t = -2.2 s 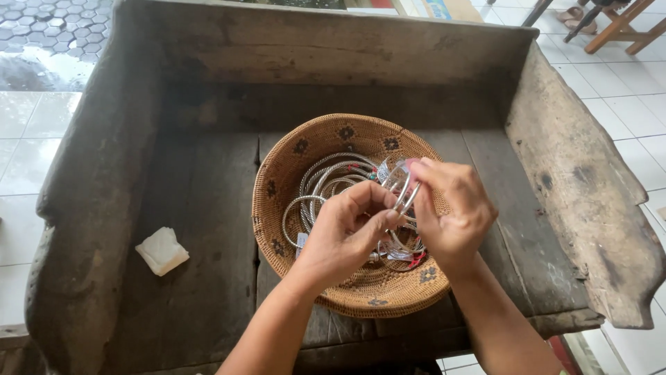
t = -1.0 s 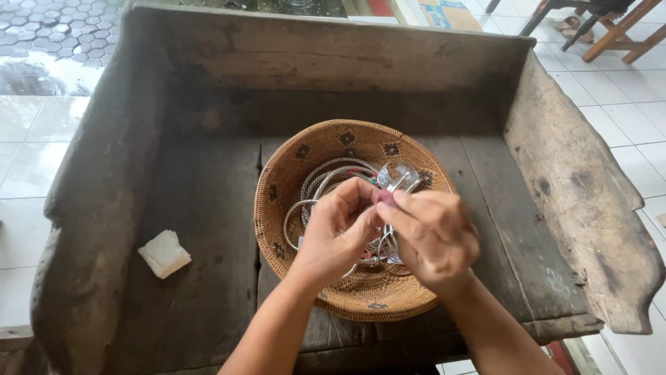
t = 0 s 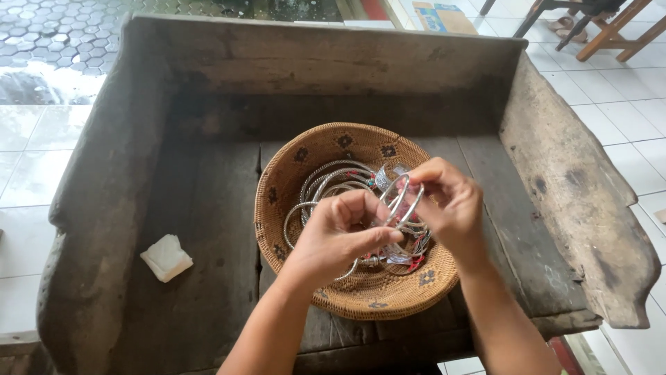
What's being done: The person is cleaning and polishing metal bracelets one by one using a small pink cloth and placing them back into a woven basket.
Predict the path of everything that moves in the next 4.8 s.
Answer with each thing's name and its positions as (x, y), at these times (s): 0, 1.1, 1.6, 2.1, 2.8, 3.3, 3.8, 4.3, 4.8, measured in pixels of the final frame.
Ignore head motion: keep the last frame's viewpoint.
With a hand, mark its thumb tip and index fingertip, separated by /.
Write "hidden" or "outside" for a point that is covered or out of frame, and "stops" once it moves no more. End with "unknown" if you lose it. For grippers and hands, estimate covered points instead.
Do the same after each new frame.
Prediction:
silver multi-band bangle: (402, 202) (394, 215) (399, 207) (402, 217) (401, 204) (405, 197) (413, 208) (391, 201) (401, 184)
small pink cloth: (410, 192) (408, 195) (408, 191) (411, 190) (409, 179) (413, 191) (393, 190) (409, 181) (400, 201)
left hand: (400, 239)/(393, 229) (383, 227)/(373, 224) (394, 244)/(386, 237) (405, 240)/(401, 242) (395, 225)/(395, 230) (393, 221)/(390, 231) (419, 244)/(403, 246) (381, 210)/(389, 221) (407, 226)/(414, 219)
right hand: (405, 198)/(409, 187) (402, 203)/(404, 194) (408, 191)/(413, 188) (410, 212)/(407, 201) (406, 186)/(413, 182) (417, 214)/(401, 203) (408, 192)/(402, 179) (408, 187)/(414, 181) (400, 184)/(393, 185)

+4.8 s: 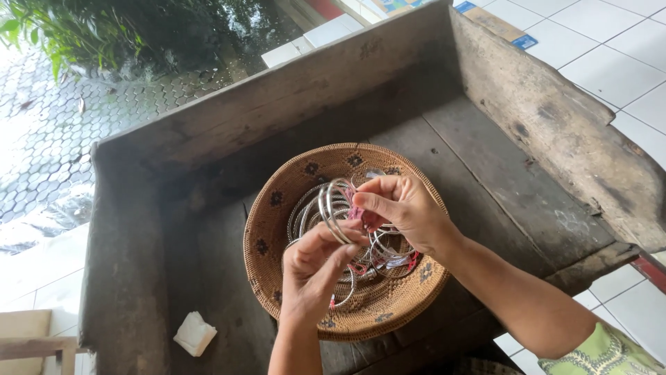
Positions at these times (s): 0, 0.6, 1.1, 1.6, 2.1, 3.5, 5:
silver multi-band bangle: (338, 211) (332, 201) (332, 202) (341, 205) (344, 205) (352, 210) (345, 218)
small pink cloth: (363, 216) (337, 219) (339, 221) (344, 218) (349, 211) (372, 196) (351, 206)
left hand: (357, 249)/(363, 239) (345, 233)/(338, 206) (351, 237)/(346, 211) (362, 240)/(362, 227) (367, 243)/(364, 228) (355, 241)/(352, 234) (353, 239)/(357, 233)
right hand: (355, 201)/(353, 202) (343, 237)/(344, 223) (342, 236)/(351, 230) (348, 234)/(351, 222) (359, 219)/(364, 213) (373, 190)/(375, 187) (371, 211)/(356, 208)

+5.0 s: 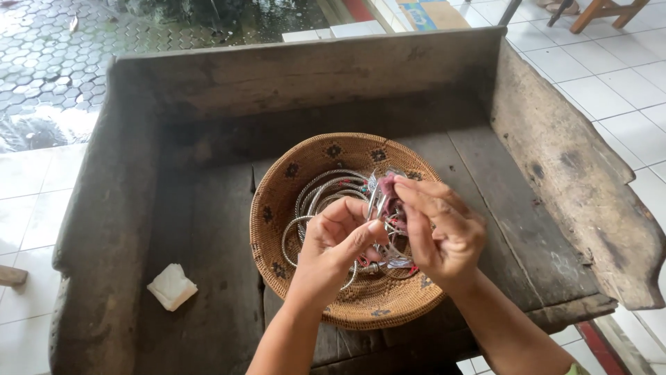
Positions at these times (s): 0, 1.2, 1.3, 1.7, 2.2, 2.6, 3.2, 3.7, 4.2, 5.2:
silver multi-band bangle: (378, 203) (398, 210) (382, 200) (355, 197) (353, 193) (367, 200) (364, 198) (354, 196) (335, 206) (363, 202)
small pink cloth: (389, 193) (390, 189) (396, 188) (363, 230) (374, 219) (381, 220) (379, 207) (371, 211) (358, 230) (379, 216)
left hand: (380, 226)/(380, 223) (396, 243)/(392, 241) (370, 221)/(377, 215) (330, 194)/(330, 154) (359, 218)/(338, 157) (400, 249)/(373, 171) (388, 235)/(354, 168) (368, 216)/(348, 167) (303, 184)/(346, 174) (386, 240)/(353, 164)
right hand: (407, 203)/(396, 195) (406, 188)/(405, 181) (409, 197)/(410, 186) (360, 236)/(356, 224) (381, 220)/(379, 204) (387, 228)/(380, 215) (383, 220)/(396, 215) (374, 224)/(383, 225) (362, 236)/(354, 228) (384, 224)/(383, 204)

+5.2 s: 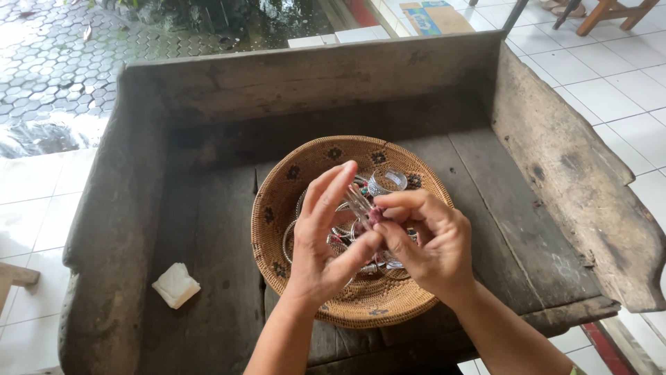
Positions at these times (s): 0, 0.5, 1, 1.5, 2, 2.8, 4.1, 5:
silver multi-band bangle: (358, 203) (379, 205) (343, 197) (344, 201) (335, 205) (346, 200) (334, 215) (334, 218)
small pink cloth: (375, 217) (367, 217) (360, 217) (360, 216) (351, 216) (353, 206) (359, 222) (335, 225)
left hand: (380, 240)/(349, 166) (391, 235)/(381, 189) (359, 219)/(330, 163) (319, 191)/(330, 164) (332, 192)/(333, 173) (345, 200)/(346, 172) (297, 201)/(323, 180) (313, 188)/(337, 177)
right hand: (380, 225)/(379, 206) (380, 208)/(399, 215) (364, 231)/(373, 221) (365, 224)/(371, 214) (356, 229)/(358, 217) (362, 215)/(365, 212) (381, 211)/(374, 223) (339, 232)/(334, 232)

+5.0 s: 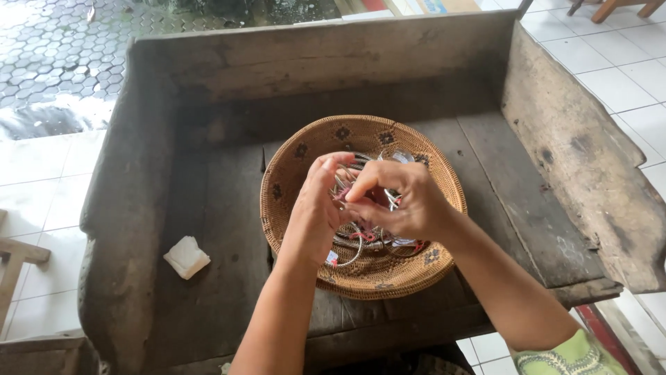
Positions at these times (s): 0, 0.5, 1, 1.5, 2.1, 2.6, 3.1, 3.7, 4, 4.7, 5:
silver multi-band bangle: (344, 193) (380, 186) (367, 181) (375, 191) (370, 195) (344, 170) (346, 174) (355, 162) (361, 156) (370, 162) (347, 194)
small pink cloth: (348, 196) (391, 154) (409, 144) (374, 157) (385, 200) hidden hidden hidden hidden hidden hidden
small black tag with red string: hidden hidden hidden hidden hidden (367, 225) (376, 184) (383, 179) (373, 175) (370, 173) (357, 174)
left hand: (325, 161)/(348, 153) (342, 178)/(364, 187) (358, 182)/(372, 182) (363, 191)/(374, 199) (366, 190)/(373, 199) (324, 166)/(340, 172) (368, 179)/(368, 170) (370, 179)/(376, 159) (380, 187)/(362, 151) (363, 170)/(369, 168) (325, 157)/(335, 161)
right hand: (351, 204)/(346, 203) (399, 153)/(396, 145) (418, 126)/(417, 119) (387, 164)/(370, 154) (378, 186)/(381, 186) (368, 230)/(366, 234) (382, 193)/(383, 188) (386, 165)/(377, 163) (375, 175)/(366, 170) (373, 174)/(371, 170) (367, 188)/(360, 184)

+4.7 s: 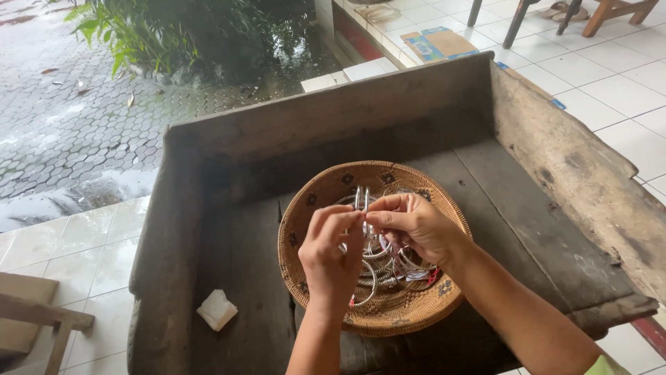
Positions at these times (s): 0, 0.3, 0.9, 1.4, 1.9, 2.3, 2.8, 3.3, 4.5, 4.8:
silver multi-band bangle: (362, 210) (348, 240) (355, 243) (353, 238) (357, 242) (354, 244) (350, 242) (363, 237) (357, 239) (352, 245)
small black tag with red string: (365, 219) (355, 221) (386, 240) (366, 205) (363, 208) (368, 208) (366, 206) (367, 217) (352, 214) (357, 214)
left hand: (356, 219)/(362, 215) (324, 209)/(334, 212) (325, 209)/(334, 209) (336, 209)/(342, 210) (349, 214)/(352, 211) (352, 213)/(356, 216) (335, 212)/(340, 215) (360, 221)/(366, 214) (344, 215)/(345, 212) (349, 215)/(348, 212)
right hand: (370, 219)/(367, 215) (365, 233)/(358, 229) (381, 231)/(372, 232) (363, 214)/(362, 211) (355, 221)/(357, 223) (353, 225)/(356, 233) (350, 222)/(351, 222) (363, 229)/(366, 223) (367, 217)/(370, 224) (367, 227)/(374, 228)

